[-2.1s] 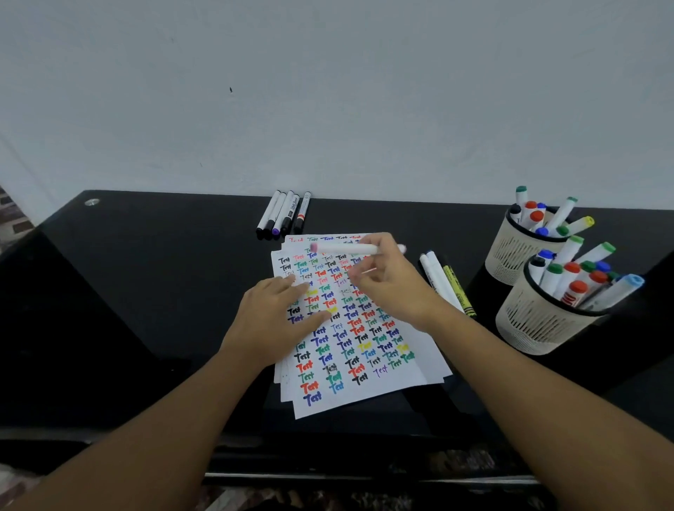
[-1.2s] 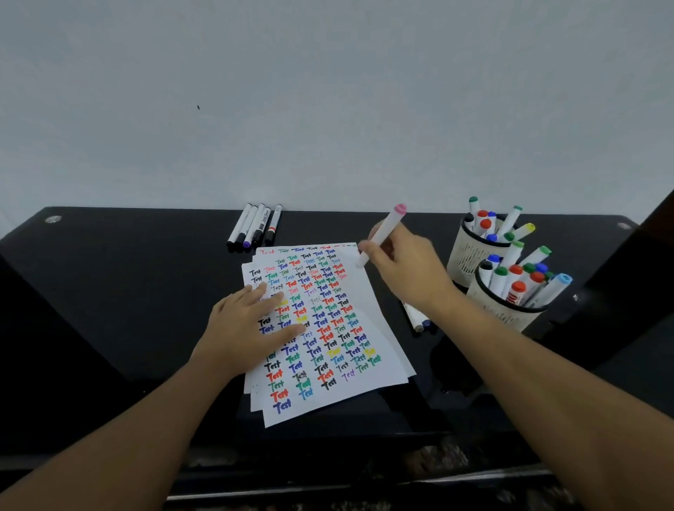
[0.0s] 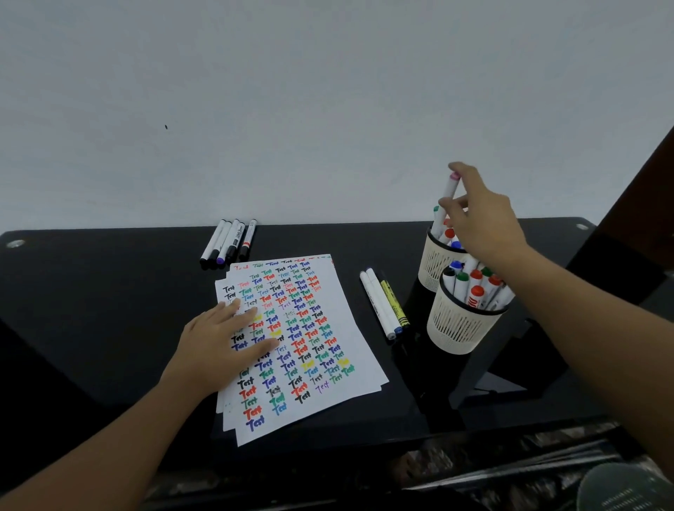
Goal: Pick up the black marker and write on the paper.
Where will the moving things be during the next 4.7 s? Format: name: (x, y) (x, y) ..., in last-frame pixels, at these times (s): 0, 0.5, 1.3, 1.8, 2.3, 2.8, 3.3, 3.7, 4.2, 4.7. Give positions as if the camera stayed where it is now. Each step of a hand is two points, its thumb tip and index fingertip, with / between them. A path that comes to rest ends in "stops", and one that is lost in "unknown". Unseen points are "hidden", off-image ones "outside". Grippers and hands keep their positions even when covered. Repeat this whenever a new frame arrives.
white marker with pink cap: (448, 200) (442, 213) (442, 223) (441, 229) stops
black marker with red lettering: (247, 239) (247, 239) (247, 239) (247, 239) (249, 239) (255, 242) (264, 273) (265, 311) (291, 297) (317, 290)
black cap of red-lettered marker: (243, 253) (243, 253) (243, 253) (243, 253) (246, 250) (250, 246) (250, 275) (252, 313) stops
left hand: (273, 341)/(253, 305) (274, 342)/(253, 306) (270, 333)/(242, 301) (267, 332)/(242, 302) (266, 330)/(244, 300) (266, 330)/(244, 300) (258, 319)/(236, 292) (247, 322)/(247, 306) (247, 322)/(245, 313) (255, 328)/(269, 306)
right hand: (446, 198)/(452, 165) (445, 202)/(440, 190) (383, 212)/(382, 210) (277, 266)/(263, 252) (264, 258)/(244, 247) (262, 245)/(257, 235) (254, 273)/(254, 271) (258, 311)/(260, 314) (285, 298)/(272, 282) (320, 287)/(316, 277)

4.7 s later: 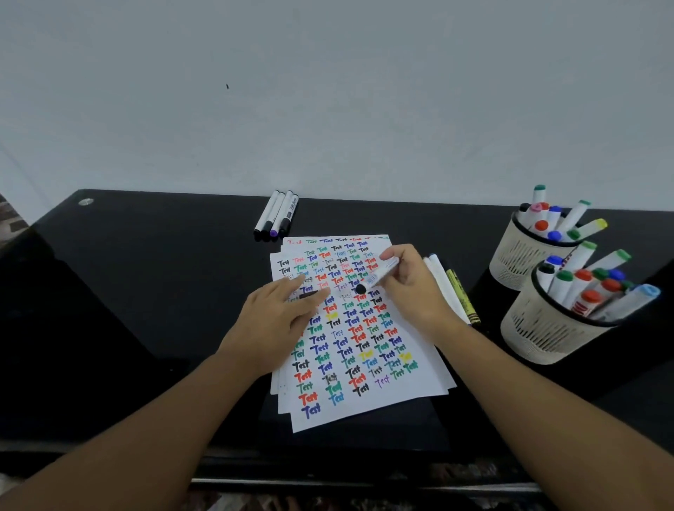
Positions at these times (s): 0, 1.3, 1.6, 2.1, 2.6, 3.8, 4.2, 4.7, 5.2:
black marker with red lettering: (378, 274) (412, 264) (414, 264) (420, 263) (416, 263) (419, 263) (412, 272) (378, 290) (354, 291)
left hand: (311, 308)/(325, 286) (322, 315)/(319, 290) (321, 314)/(318, 289) (321, 314)/(318, 289) (322, 315)/(318, 290) (322, 313)/(319, 288) (307, 300)/(297, 266) (297, 299)/(298, 285) (299, 297)/(301, 281)
right hand: (381, 271)/(378, 259) (387, 265)/(387, 275) (386, 265)/(387, 276) (391, 264)/(392, 277) (389, 264)/(389, 275) (394, 264)/(392, 278) (394, 262)/(389, 259) (377, 265)/(369, 255) (351, 291)/(340, 277)

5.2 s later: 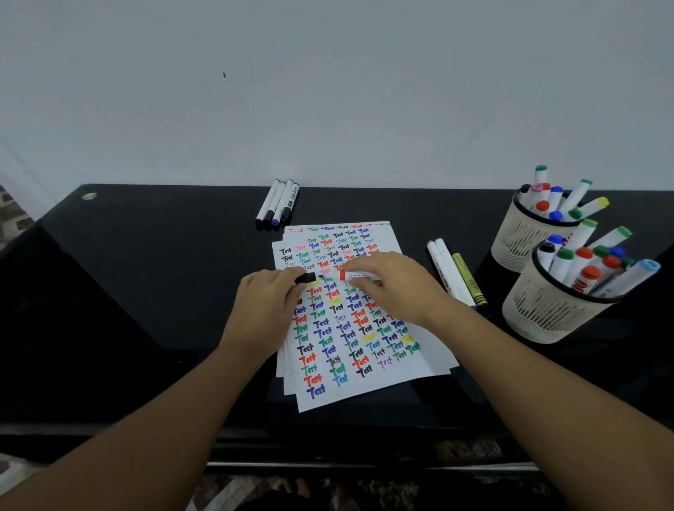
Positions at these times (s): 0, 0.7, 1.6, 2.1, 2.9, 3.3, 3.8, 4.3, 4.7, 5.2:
black marker with red lettering: (356, 276) (337, 279) (368, 264) (436, 186) (567, 149) (553, 168) (549, 188) (542, 194) stops
black cap of red-lettered marker: (305, 278) (317, 273) (384, 246) (426, 230) (535, 198) hidden hidden hidden hidden hidden
left hand: (302, 283)/(303, 268) (311, 290)/(302, 252) (318, 295)/(301, 275) (320, 296)/(302, 275) (319, 296)/(300, 273) (320, 295)/(302, 273) (320, 296)/(302, 275) (318, 289)/(292, 260) stops
right hand: (353, 276)/(342, 263) (331, 280)/(315, 255) (374, 258)/(361, 238) (421, 195)/(417, 210) (537, 168)/(555, 166) (533, 179)/(557, 156) (534, 188)/(535, 167) (429, 187)/(429, 172) (326, 239)/(315, 220) (302, 225)/(285, 207)

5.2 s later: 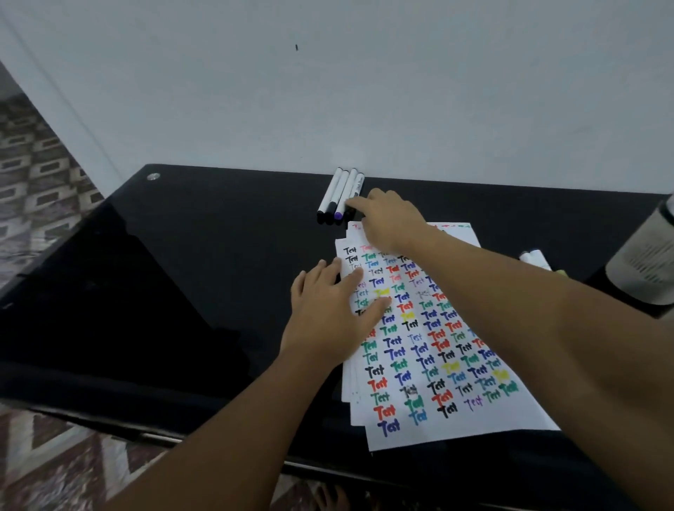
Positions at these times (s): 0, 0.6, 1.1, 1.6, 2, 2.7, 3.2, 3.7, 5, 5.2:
black marker with black lettering: (355, 194) (365, 207) (393, 243) (391, 287) (398, 284) (441, 253) (497, 260) (515, 268) (511, 272) (519, 272)
black cap of black-lettered marker: (349, 212) (360, 212) (380, 243) (378, 285) (381, 283) (378, 283) stops
left hand: (387, 296)/(360, 261) (388, 296)/(361, 262) (378, 283)/(352, 250) (372, 289)/(371, 276) (369, 289)/(368, 274) (374, 294)/(369, 278) (390, 305)/(394, 285) (392, 306)/(386, 280) stops
right hand: (368, 220)/(350, 199) (371, 210)/(363, 196) (386, 244)/(383, 241) (385, 286)/(386, 287) (391, 285)/(386, 278) (446, 259)/(420, 240) (477, 256)/(470, 254) (480, 267)/(480, 276) (481, 272)/(478, 297) (489, 271)/(483, 297)

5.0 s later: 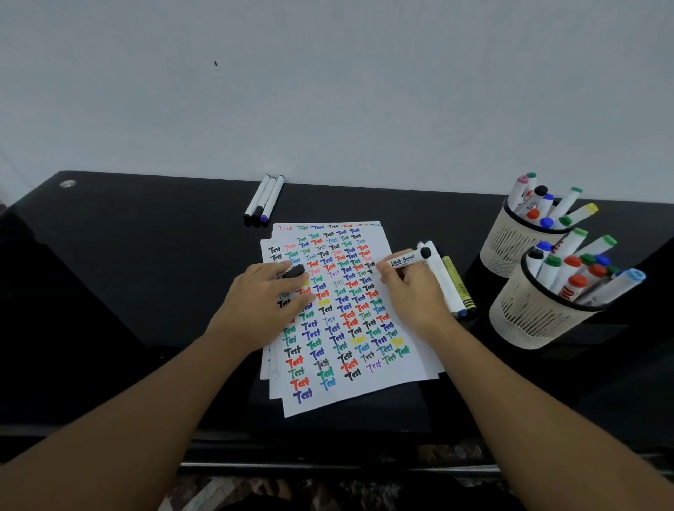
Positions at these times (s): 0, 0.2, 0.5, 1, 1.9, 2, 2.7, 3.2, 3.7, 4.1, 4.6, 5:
black marker with black lettering: (405, 259) (411, 259) (407, 259) (407, 259) (410, 258) (408, 259) (377, 266) (343, 273) (328, 275) (327, 271) (346, 271) (356, 264)
black cap of black-lettered marker: (294, 272) (294, 272) (295, 271) (294, 271) (294, 272) (294, 273) (294, 277) (294, 272) (297, 275) (306, 266) (331, 264) (379, 235)
left hand: (308, 293)/(305, 271) (308, 294)/(305, 271) (308, 293)/(305, 271) (308, 294)/(305, 271) (310, 292)/(305, 269) (309, 293)/(306, 271) (286, 282)/(290, 266) (284, 279)/(288, 262) (288, 282)/(292, 265) (298, 283)/(283, 240) (307, 290)/(293, 267) (314, 296)/(296, 266)
right hand: (381, 260)/(382, 282) (387, 258)/(385, 281) (385, 259)/(385, 279) (385, 258)/(385, 277) (388, 257)/(386, 276) (386, 258)/(386, 280) (382, 278)/(370, 241) (342, 274)/(337, 260) (324, 277)/(317, 268) (321, 269)/(307, 237) (342, 274)/(320, 245) (363, 262)/(347, 243)

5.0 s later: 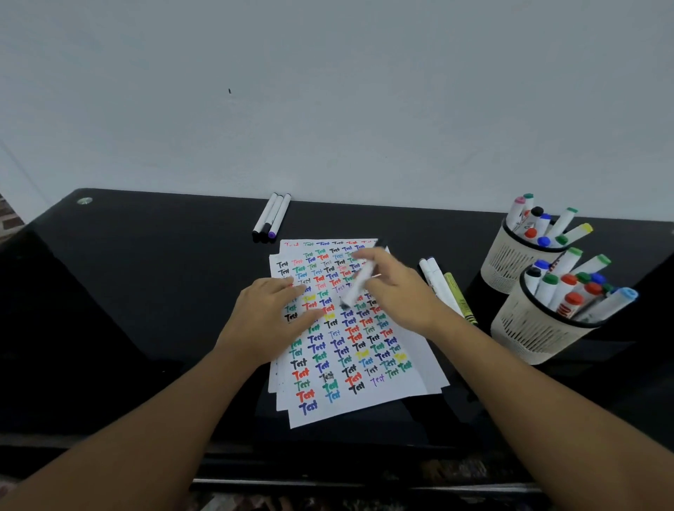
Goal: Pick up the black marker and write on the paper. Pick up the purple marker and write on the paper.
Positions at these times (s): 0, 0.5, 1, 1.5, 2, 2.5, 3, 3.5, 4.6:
black marker with black lettering: (360, 280) (494, 180) (573, 180) (544, 193) (524, 225) (518, 229) stops
white marker with purple cap: (280, 216) (280, 216) (280, 216) (280, 216) (280, 216) (280, 216) (280, 216) (290, 220) (325, 293)
black cap of black-lettered marker: (383, 253) (428, 245) (474, 237) (522, 229) hidden hidden hidden hidden hidden
left hand: (320, 311)/(303, 282) (321, 314)/(303, 287) (321, 315)/(302, 286) (322, 315)/(301, 286) (322, 315)/(300, 288) (315, 304)/(291, 276) (312, 302)/(292, 275) (312, 300)/(293, 272) (306, 300)/(304, 286)
right hand: (368, 279)/(352, 260) (479, 187)/(487, 200) (555, 188)/(566, 188) (543, 195)/(555, 160) (526, 202)/(518, 201) (382, 230)/(379, 230) (299, 247)/(273, 221) (292, 237)/(275, 227) (324, 293)/(321, 288)

